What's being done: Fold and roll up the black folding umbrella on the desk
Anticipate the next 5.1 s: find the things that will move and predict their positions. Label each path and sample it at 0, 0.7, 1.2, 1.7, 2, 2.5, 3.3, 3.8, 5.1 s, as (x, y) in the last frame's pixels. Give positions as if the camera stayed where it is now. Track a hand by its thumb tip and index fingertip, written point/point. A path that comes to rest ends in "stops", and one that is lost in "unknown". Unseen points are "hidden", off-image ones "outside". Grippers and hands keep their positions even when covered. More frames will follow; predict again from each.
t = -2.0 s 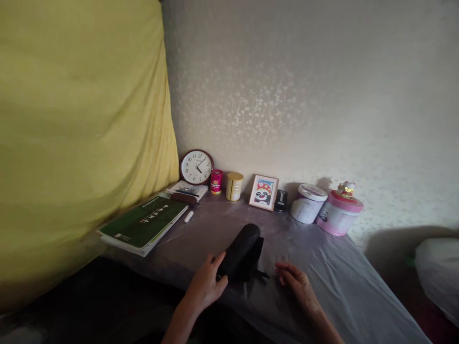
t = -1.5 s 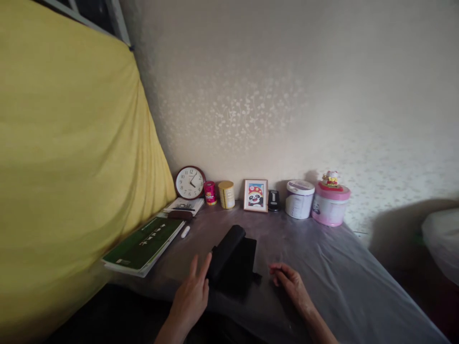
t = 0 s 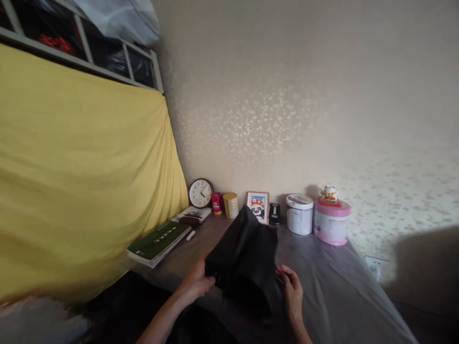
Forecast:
black folding umbrella: (241, 260) (254, 269) (264, 284) (267, 289) (265, 290) (267, 295) (268, 294) (271, 292) (267, 291)
left hand: (217, 281)/(217, 260) (240, 300)/(240, 291) (247, 306)/(251, 279) (246, 315)/(250, 275) (242, 320)/(248, 276) (244, 316)/(254, 292) (256, 328)/(261, 284) (251, 336)/(260, 285) (248, 335)/(254, 284)

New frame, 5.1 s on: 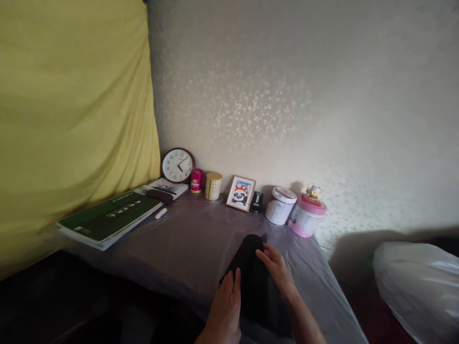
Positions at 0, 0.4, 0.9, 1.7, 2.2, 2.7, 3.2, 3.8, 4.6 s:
left hand: (228, 324)/(238, 272) (229, 316)/(234, 275) (243, 313)/(245, 277) (229, 318)/(238, 271) (228, 311)/(236, 270) stops

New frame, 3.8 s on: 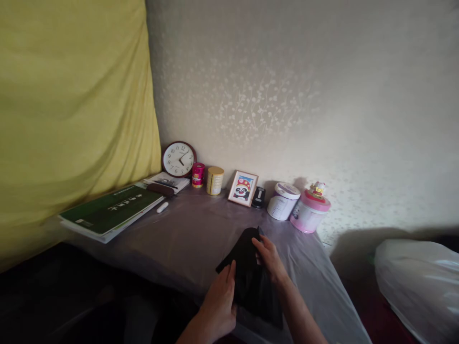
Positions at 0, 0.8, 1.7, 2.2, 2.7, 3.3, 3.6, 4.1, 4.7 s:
left hand: (229, 306)/(234, 262) (229, 304)/(234, 261) (239, 309)/(246, 266) (226, 314)/(239, 265) (228, 311)/(236, 264) (227, 302)/(232, 260) (226, 303)/(232, 261) stops
right hand: (252, 237)/(251, 236) (247, 234)/(249, 230) (237, 240)/(238, 234) (241, 242)/(235, 240) unknown

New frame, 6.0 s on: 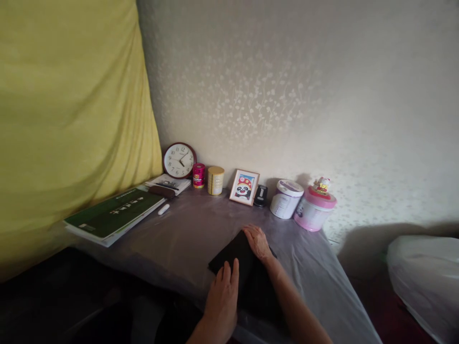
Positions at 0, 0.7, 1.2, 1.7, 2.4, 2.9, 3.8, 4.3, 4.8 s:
black folding umbrella: (247, 270) (248, 270) (256, 272) (257, 276) (258, 281) (255, 282) (249, 280) (250, 279) (254, 278)
left hand: (224, 306)/(236, 262) (221, 290)/(232, 256) (230, 295)/(236, 267) (232, 307)/(233, 266) (231, 312)/(233, 269) (229, 312)/(235, 269) (232, 319)/(242, 272) (227, 316)/(236, 270) (229, 314)/(237, 270)
right hand: (247, 232)/(241, 231) (289, 260)/(284, 257) unknown

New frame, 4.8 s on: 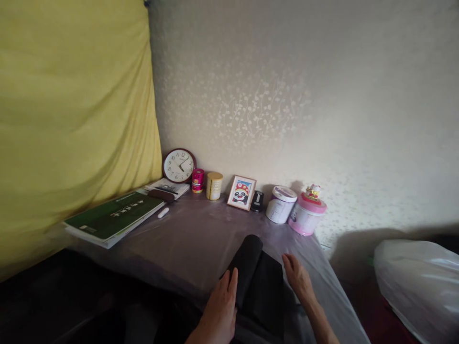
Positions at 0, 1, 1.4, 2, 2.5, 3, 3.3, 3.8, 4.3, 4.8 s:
left hand: (228, 311)/(235, 270) (222, 316)/(234, 271) (223, 314)/(232, 274) (234, 303)/(240, 275) (231, 308)/(237, 269) (223, 315)/(236, 269) stops
right hand: (283, 257)/(281, 257) (252, 248)/(253, 244) (243, 248)/(243, 246) (238, 257)/(232, 258) (242, 246)/(235, 247) (261, 238)/(257, 236) (282, 263)/(280, 262) (276, 268)/(276, 266) (263, 254)/(260, 253) (243, 247)/(243, 243)

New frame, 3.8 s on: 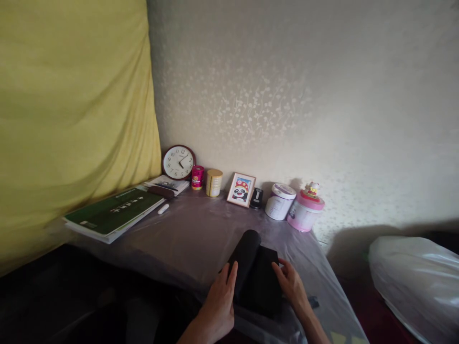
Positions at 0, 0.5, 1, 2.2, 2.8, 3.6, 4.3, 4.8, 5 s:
left hand: (224, 303)/(236, 263) (223, 304)/(235, 263) (223, 303)/(232, 266) (229, 300)/(235, 264) (232, 298)/(234, 262) (225, 303)/(232, 261) (225, 303)/(229, 260) (224, 299)/(227, 259) (231, 300)/(241, 262)
right hand: (275, 263)/(275, 261) (263, 249)/(260, 248) (243, 242)/(243, 239) (239, 244)/(233, 246) (268, 240)/(265, 238) (262, 258)/(262, 257) (240, 242)/(240, 241) (235, 248)/(231, 249) (234, 247)/(230, 252)

